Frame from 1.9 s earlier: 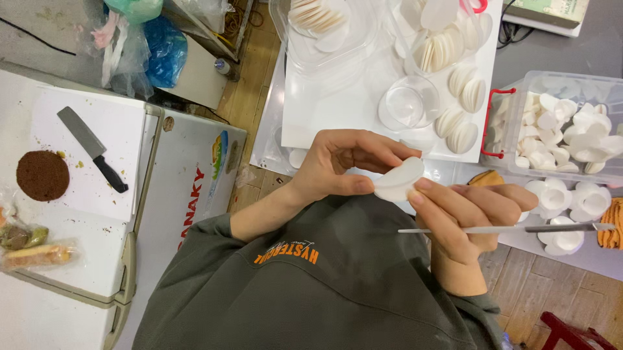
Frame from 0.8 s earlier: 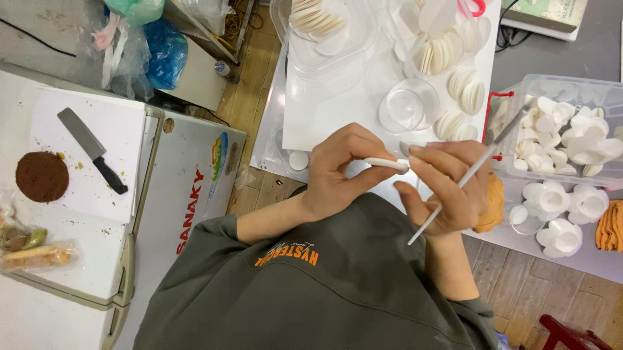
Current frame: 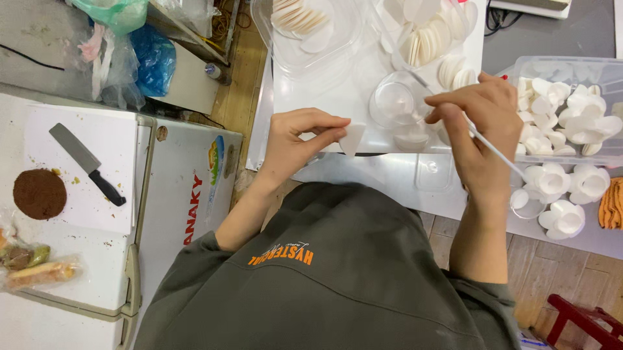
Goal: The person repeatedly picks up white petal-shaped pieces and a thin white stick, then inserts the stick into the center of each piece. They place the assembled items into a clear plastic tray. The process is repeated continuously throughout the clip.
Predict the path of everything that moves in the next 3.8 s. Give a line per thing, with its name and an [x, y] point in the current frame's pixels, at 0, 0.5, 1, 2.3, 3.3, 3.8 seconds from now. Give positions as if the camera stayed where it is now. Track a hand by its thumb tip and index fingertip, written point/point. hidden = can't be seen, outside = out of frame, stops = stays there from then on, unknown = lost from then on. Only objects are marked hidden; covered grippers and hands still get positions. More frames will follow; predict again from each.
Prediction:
thin white brush: [469, 126] [439, 94] [480, 178] [435, 166] [504, 163] [486, 161]
layered white petal bundle: [351, 139] [337, 136] [372, 137] [401, 175] [456, 139] [445, 131]
white petal piece: hidden hidden hidden [409, 6] [454, 72] [453, 125]
left hand: [342, 134]/[347, 121] [330, 126]/[335, 117] [361, 126]/[377, 112] [398, 160]/[391, 147] [429, 65]/[413, 68] [434, 126]/[422, 125]
right hand: [442, 103]/[430, 100] [401, 99]/[409, 102] [460, 159]/[440, 144] [401, 170]/[408, 155] [471, 142]/[485, 140] [451, 133]/[469, 129]

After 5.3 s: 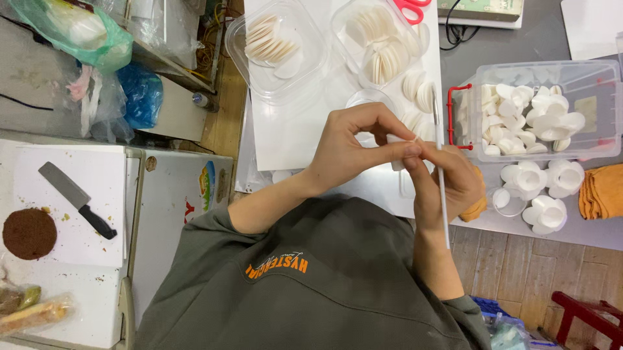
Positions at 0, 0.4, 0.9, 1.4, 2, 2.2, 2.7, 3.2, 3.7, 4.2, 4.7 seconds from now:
thin white brush: [440, 167] [451, 169] [454, 167] [446, 175] [464, 173] [494, 195] [517, 221] [519, 233] [482, 216] [445, 218] [434, 220]
layered white petal bundle: [401, 154] [412, 157] [417, 152] [410, 175] [337, 109] [339, 106] [467, 61] [437, 52] [412, 45] stops
left hand: [411, 152]/[410, 140] [411, 177]/[417, 141] [407, 176]/[419, 122] [398, 205]/[416, 151] [346, 138]/[337, 74] [345, 135]/[342, 70] [460, 80]/[481, 39] [483, 74]/[478, 35] [406, 307]/[415, 325] [333, 252]/[344, 267] [275, 91]/[265, 89]
right hand: [407, 154]/[419, 145] [425, 154]/[431, 146] [424, 155]/[438, 147] [431, 201]/[434, 168] [460, 181]/[451, 162] [491, 180]/[481, 170] [508, 199]/[508, 199] [525, 220]/[510, 211] [486, 208]/[466, 193] [443, 194]/[431, 180] [431, 194]/[419, 179]

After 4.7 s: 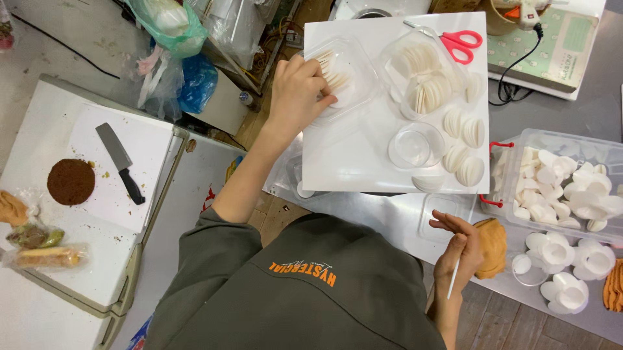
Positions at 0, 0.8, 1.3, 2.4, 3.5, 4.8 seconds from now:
thin white brush: [458, 261] [452, 240] [449, 241] [447, 240] [466, 239] [460, 241]
white petal piece: hidden [402, 218] [401, 220] [398, 213] [420, 208] [417, 211]
left hand: [334, 102]/[326, 98] [340, 112]/[344, 98] [330, 103]/[335, 95] [383, 197]/[391, 194] [401, 77]/[397, 73] [401, 70]/[394, 66]
right hand: [461, 233]/[449, 217] [416, 217]/[422, 213] [416, 218]/[423, 216] [417, 216]/[423, 208] [435, 216]/[438, 211] [430, 219]/[433, 213]

